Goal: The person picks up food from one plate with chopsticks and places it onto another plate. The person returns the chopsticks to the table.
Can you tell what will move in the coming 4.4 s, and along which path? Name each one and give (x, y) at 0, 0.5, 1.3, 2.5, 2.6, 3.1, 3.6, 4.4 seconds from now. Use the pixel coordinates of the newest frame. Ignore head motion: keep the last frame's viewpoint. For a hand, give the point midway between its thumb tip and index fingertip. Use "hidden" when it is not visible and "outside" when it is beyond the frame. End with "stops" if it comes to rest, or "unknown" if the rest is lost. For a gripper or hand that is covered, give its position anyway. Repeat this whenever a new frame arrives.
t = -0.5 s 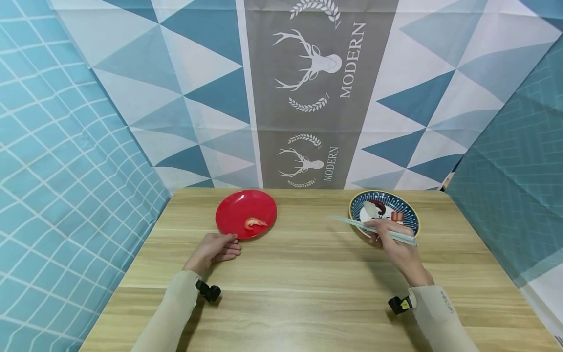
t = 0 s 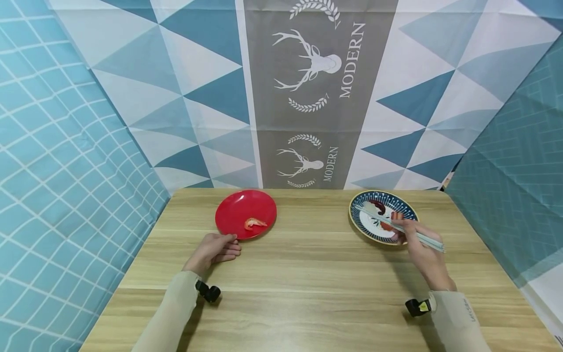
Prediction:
pale green chopsticks: (398, 227) (414, 229) (410, 225) (405, 227) (404, 227) (400, 228) (406, 224) (399, 226)
right hand: (397, 222) (410, 222) (408, 219) (397, 221) (396, 222) (392, 224) (406, 220) (393, 225)

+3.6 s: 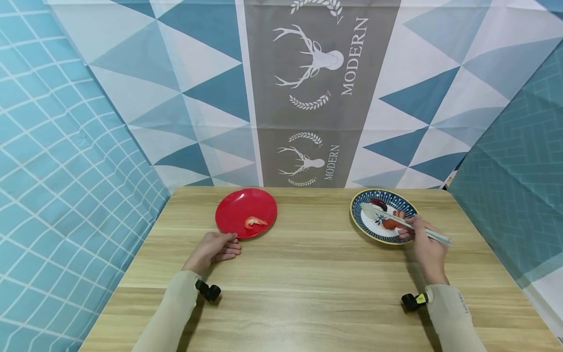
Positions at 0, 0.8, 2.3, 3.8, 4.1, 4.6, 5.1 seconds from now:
pale green chopsticks: (408, 224) (401, 225) (397, 227) (394, 209) (394, 209) (398, 210) (407, 206)
right hand: (409, 219) (395, 225) (384, 228) (387, 204) (388, 204) (391, 204) (401, 200)

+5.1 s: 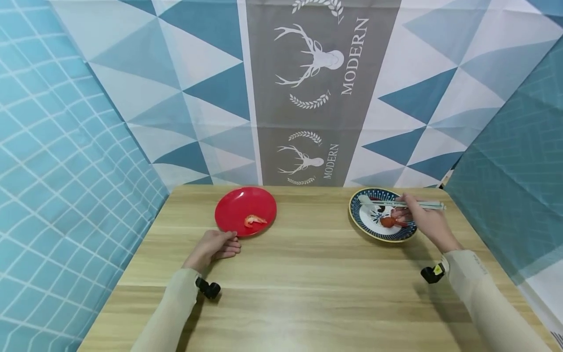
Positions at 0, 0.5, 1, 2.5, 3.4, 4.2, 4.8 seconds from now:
pale green chopsticks: (406, 204) (422, 200) (427, 200) (405, 200) (394, 199) (384, 200) (375, 199)
white food slice: (367, 202) (374, 205) (377, 208) (359, 208) (348, 208) (340, 211) (333, 211)
right hand: (400, 199) (412, 195) (418, 195) (401, 193) (388, 193) (379, 195) (370, 194)

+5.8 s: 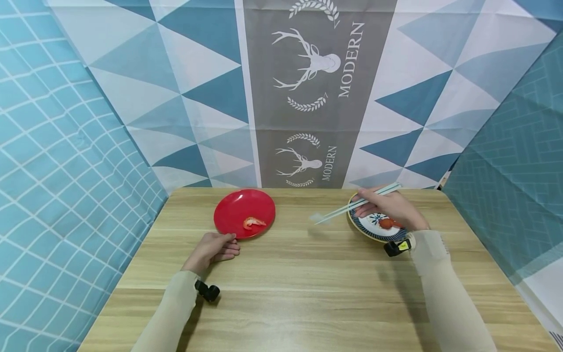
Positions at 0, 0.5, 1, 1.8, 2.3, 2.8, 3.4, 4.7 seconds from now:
pale green chopsticks: (360, 203) (354, 204) (351, 203) (344, 201) (339, 201) (335, 201) (328, 199) (318, 197)
white food slice: (318, 218) (314, 220) (311, 219) (303, 218) (299, 216) (295, 215) (290, 213) (280, 212)
right hand: (354, 198) (349, 198) (346, 198) (337, 197) (334, 195) (329, 195) (323, 195) (310, 191)

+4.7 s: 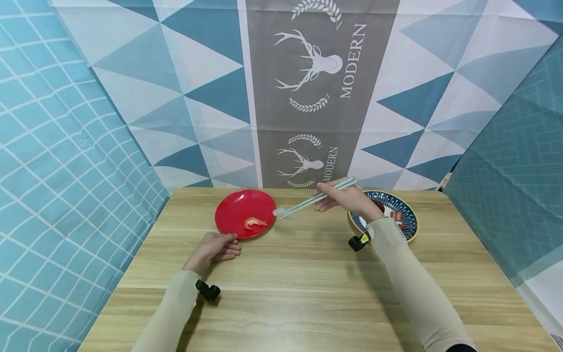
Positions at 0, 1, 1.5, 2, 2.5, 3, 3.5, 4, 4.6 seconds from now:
pale green chopsticks: (319, 198) (311, 199) (308, 199) (305, 199) (304, 199) (300, 201) (298, 202) (295, 203) (293, 203)
white food slice: (281, 212) (274, 214) (271, 214) (270, 212) (268, 209) (266, 211) stops
right hand: (311, 192) (302, 194) (298, 194) (296, 194) (295, 194) (292, 195) (289, 198) stops

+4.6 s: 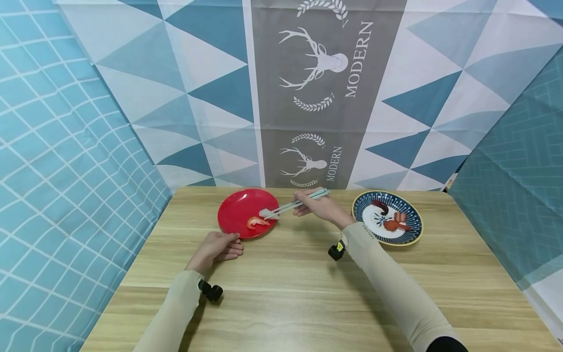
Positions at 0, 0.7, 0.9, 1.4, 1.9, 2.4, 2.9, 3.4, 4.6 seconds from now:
pale green chopsticks: (296, 203) (293, 204) (292, 204) (288, 205) (288, 206) (292, 203) (294, 202) (305, 205) (332, 218)
right hand: (288, 199) (284, 199) (283, 200) (279, 201) (279, 201) (284, 198) (288, 197) (296, 198) (323, 214)

